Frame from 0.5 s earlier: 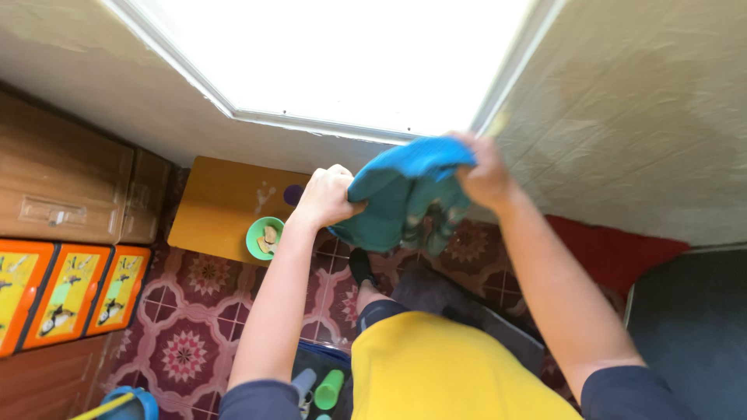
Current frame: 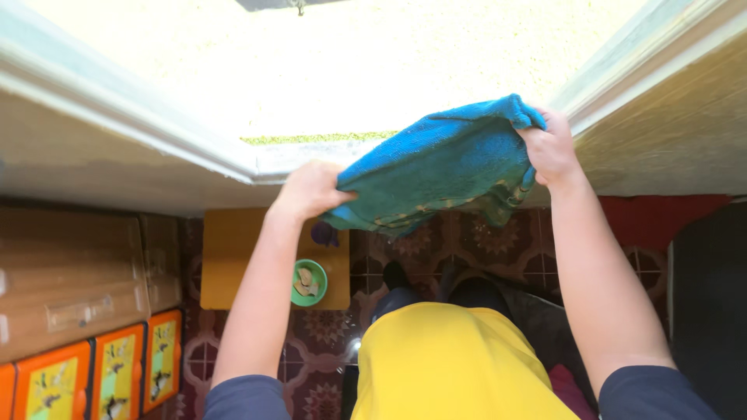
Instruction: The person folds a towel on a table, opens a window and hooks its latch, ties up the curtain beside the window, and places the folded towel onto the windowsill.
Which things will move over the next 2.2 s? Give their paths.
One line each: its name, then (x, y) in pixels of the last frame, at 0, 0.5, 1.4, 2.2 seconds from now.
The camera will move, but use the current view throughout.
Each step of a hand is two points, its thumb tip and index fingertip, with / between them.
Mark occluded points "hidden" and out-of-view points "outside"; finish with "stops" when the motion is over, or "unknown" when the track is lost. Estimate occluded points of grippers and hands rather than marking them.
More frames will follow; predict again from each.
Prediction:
blue towel with patterned border: (434, 167) (408, 128) (398, 154) (405, 156)
left hand: (357, 198)/(355, 180) (318, 109)/(301, 93) (347, 115)/(331, 102) (340, 160)/(332, 163)
right hand: (512, 115)/(501, 111) (499, 74)/(491, 75) (463, 137)/(481, 127) (486, 139)/(490, 129)

